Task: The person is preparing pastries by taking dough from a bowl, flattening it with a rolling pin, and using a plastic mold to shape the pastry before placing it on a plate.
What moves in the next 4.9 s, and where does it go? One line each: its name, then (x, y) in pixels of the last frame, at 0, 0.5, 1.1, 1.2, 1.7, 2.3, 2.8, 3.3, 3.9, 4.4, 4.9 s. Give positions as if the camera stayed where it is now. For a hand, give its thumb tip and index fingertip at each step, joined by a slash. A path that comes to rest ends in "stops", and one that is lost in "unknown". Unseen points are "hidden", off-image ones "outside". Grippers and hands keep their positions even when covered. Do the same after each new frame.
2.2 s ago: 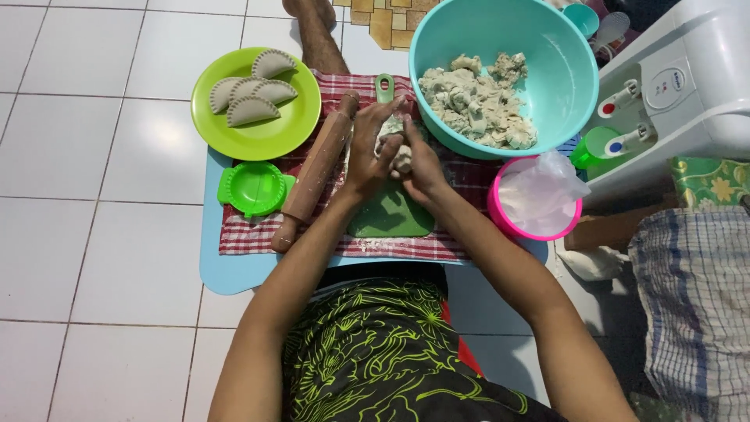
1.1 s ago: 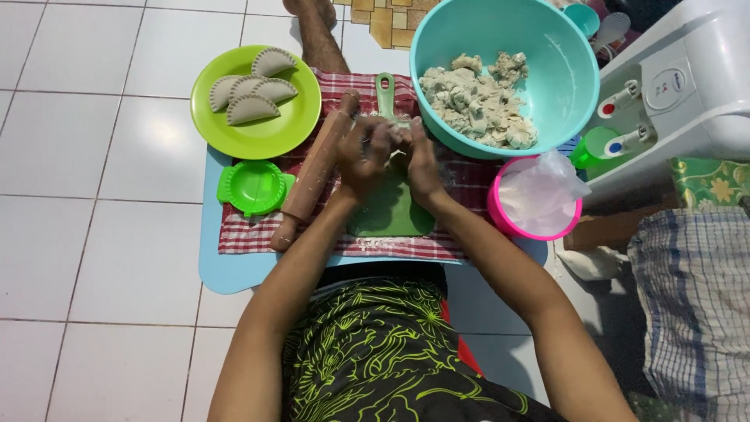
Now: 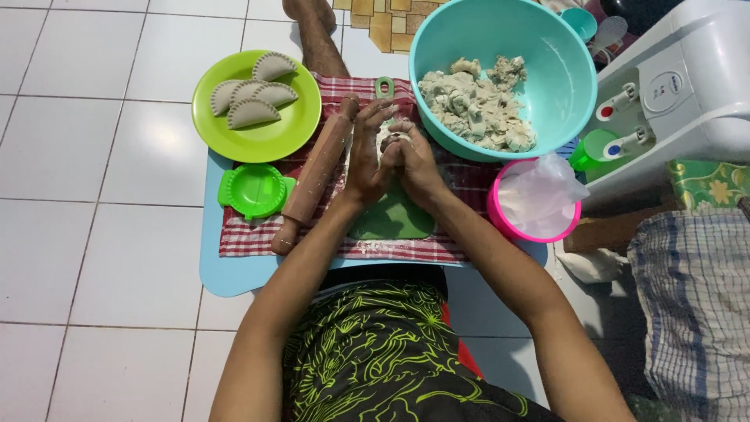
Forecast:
small ball of dough: (395, 145) (404, 148) (408, 149) (413, 147) (406, 149) (404, 145) (394, 141) (393, 143) (401, 136) (388, 123) (387, 124)
left hand: (399, 142)/(398, 105) (399, 140)/(399, 106) (403, 140)/(408, 112) (403, 140)/(407, 111) (412, 146)/(415, 116) (427, 156)/(411, 109) (408, 135)/(411, 122) (388, 129)/(410, 125) (401, 135)/(381, 94) (403, 133)/(392, 98) (388, 129)/(394, 95)
right hand: (395, 140)/(392, 127) (405, 142)/(403, 122) (409, 136)/(398, 133) (421, 131)/(405, 135) (429, 115)/(404, 152) (434, 128)/(394, 113) (434, 120)/(394, 115) (425, 118)/(387, 123) (434, 122)/(398, 120) (411, 121)/(393, 104) (390, 130)/(389, 110)

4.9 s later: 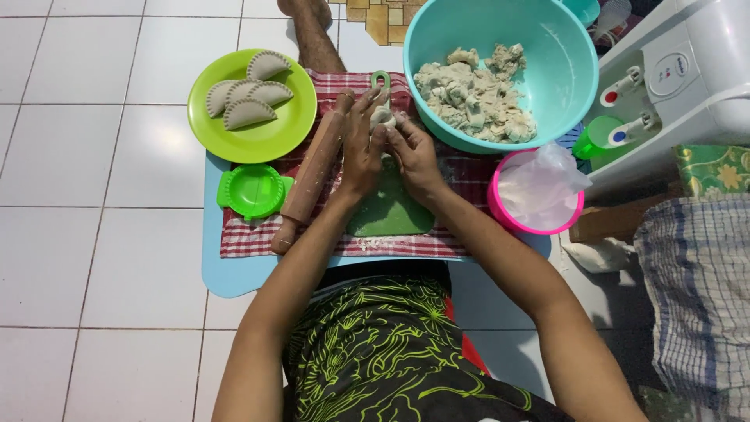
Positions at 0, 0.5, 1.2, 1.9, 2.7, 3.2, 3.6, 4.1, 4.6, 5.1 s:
left hand: (384, 125)/(389, 90) (394, 123)/(395, 96) (392, 116)/(366, 80) (386, 118)/(386, 117) (399, 126)/(393, 88) (401, 144)/(381, 82) (395, 135)/(384, 88) (395, 123)/(390, 102) (374, 115)/(383, 111) (390, 122)/(386, 107)
right hand: (386, 126)/(386, 105) (392, 121)/(385, 123) (401, 124)/(388, 116) (399, 125)/(386, 117) (409, 117)/(390, 118) (396, 119)/(385, 129) (390, 118)/(388, 117) (413, 117)/(391, 111) (404, 115)/(386, 113) (381, 125)/(383, 110)

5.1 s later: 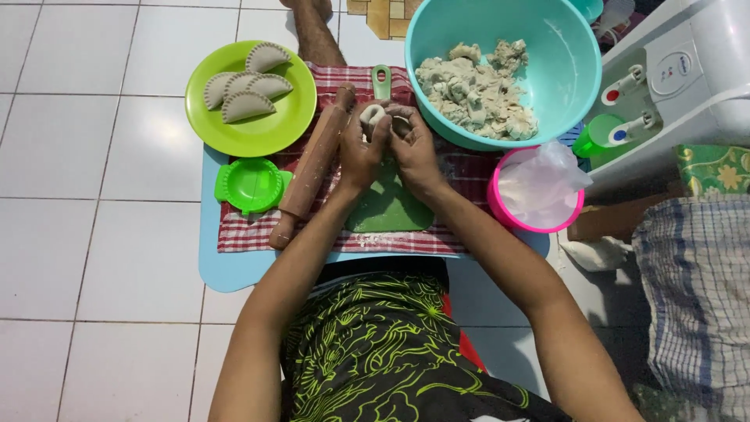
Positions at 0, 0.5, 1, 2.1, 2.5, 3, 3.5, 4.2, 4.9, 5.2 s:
small ball of dough: (374, 118) (374, 119) (371, 119) (376, 118) (382, 122) (380, 128) (392, 128) (385, 125) (375, 126) (377, 131)
left hand: (391, 118)/(387, 103) (378, 110)/(387, 122) (369, 105)/(386, 104) (372, 108)/(376, 91) (378, 107)/(391, 103) (365, 107)/(382, 107) (394, 142)/(390, 85) (401, 120)/(388, 95) (374, 111)/(382, 102) (368, 112)/(385, 108)
right hand: (382, 121)/(384, 107) (380, 132)/(391, 109) (382, 123)/(389, 108) (395, 120)/(392, 114) (395, 120)/(393, 112) (399, 119)/(391, 117) (402, 112)/(390, 118) (396, 114)/(390, 107) (382, 135)/(386, 117) (381, 135)/(388, 117)

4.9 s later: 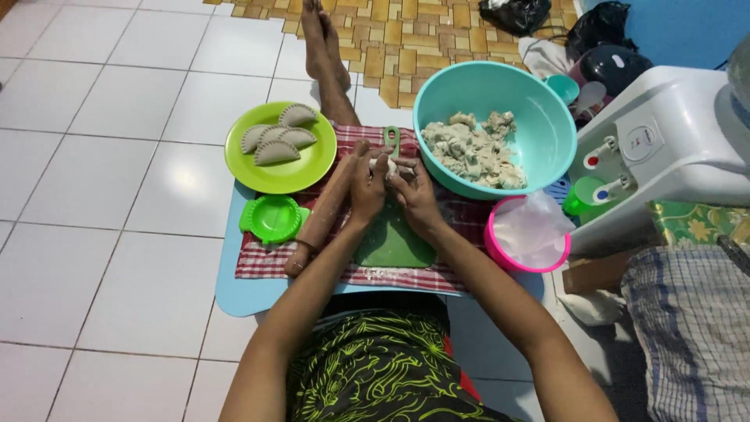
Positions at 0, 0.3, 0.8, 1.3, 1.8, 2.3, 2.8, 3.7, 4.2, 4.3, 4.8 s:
small ball of dough: (384, 168) (386, 172) (389, 173) (389, 175) (387, 174) (394, 179) (398, 181) (395, 172) stops
left hand: (385, 155)/(391, 148) (380, 155)/(394, 152) (386, 167)/(372, 132) (388, 176)/(383, 148) (384, 169)/(387, 146) (409, 192)/(391, 147) (397, 183)/(398, 151) (388, 165)/(397, 156) (388, 165)/(391, 155) (390, 166)/(393, 155) (399, 172)/(393, 158)
right hand: (390, 175)/(393, 160) (389, 175)/(395, 161) (395, 167)/(394, 158) (395, 168)/(392, 159) (390, 170)/(390, 159) (397, 170)/(391, 162) (391, 172)/(388, 172) (399, 172)/(395, 161) (396, 172)/(395, 161) (396, 173)/(395, 161) (405, 174)/(395, 157)

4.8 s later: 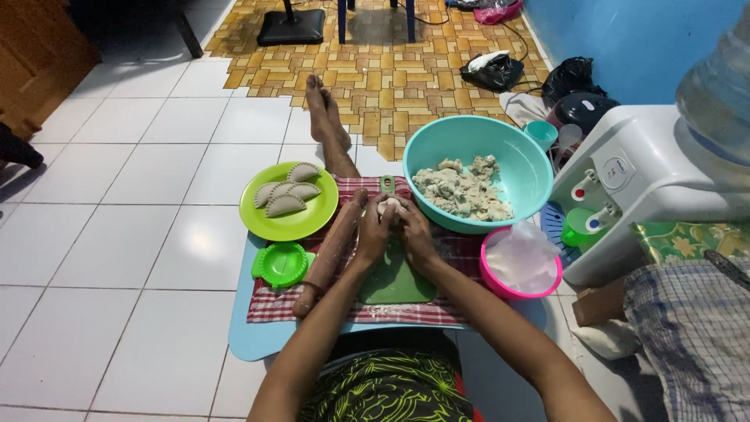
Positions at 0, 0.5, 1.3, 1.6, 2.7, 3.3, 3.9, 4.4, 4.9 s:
small ball of dough: (389, 209) (388, 207) (393, 207) (387, 215) (396, 220) (377, 221) (382, 220) (394, 220) (394, 216)
left hand: (395, 206)/(390, 195) (401, 207)/(390, 197) (389, 204)/(396, 195) (404, 217)/(385, 176) (414, 224)/(404, 207) (384, 210)/(384, 205) (374, 208)/(395, 207) (410, 219)/(393, 181) (399, 214)/(401, 191)
right hand: (400, 206)/(391, 194) (397, 204)/(408, 198) (402, 195)/(390, 201) (399, 191)/(390, 213) (421, 207)/(405, 215) (401, 203)/(390, 232) (401, 199)/(384, 208) (401, 195)/(387, 203) (393, 203)/(388, 216)

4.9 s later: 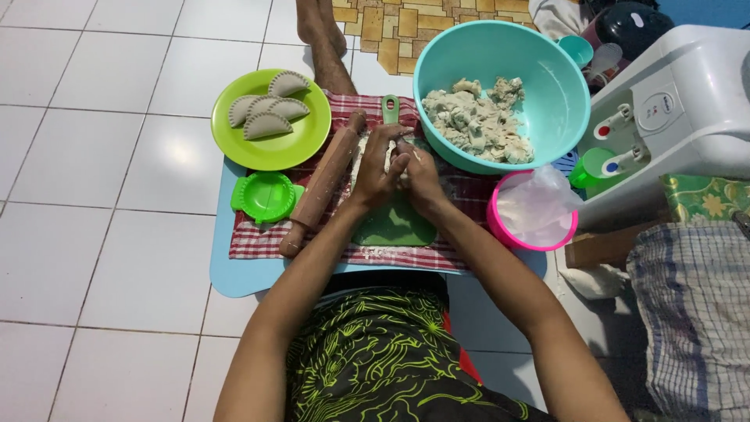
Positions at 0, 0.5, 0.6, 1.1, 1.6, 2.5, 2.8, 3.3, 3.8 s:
left hand: (408, 157)/(412, 128) (416, 153)/(416, 148) (413, 149)/(413, 144) (378, 131)/(381, 125) (402, 141)/(394, 124) (431, 168)/(398, 117) (405, 161)/(398, 116) (404, 158)/(402, 122) (421, 158)/(417, 139)
right hand: (401, 141)/(393, 157) (434, 137)/(392, 140) (434, 138)/(390, 144) (409, 139)/(377, 146) (421, 131)/(390, 141) (425, 132)/(390, 153) (399, 146)/(395, 157) (399, 146)/(395, 144) (429, 132)/(401, 127)

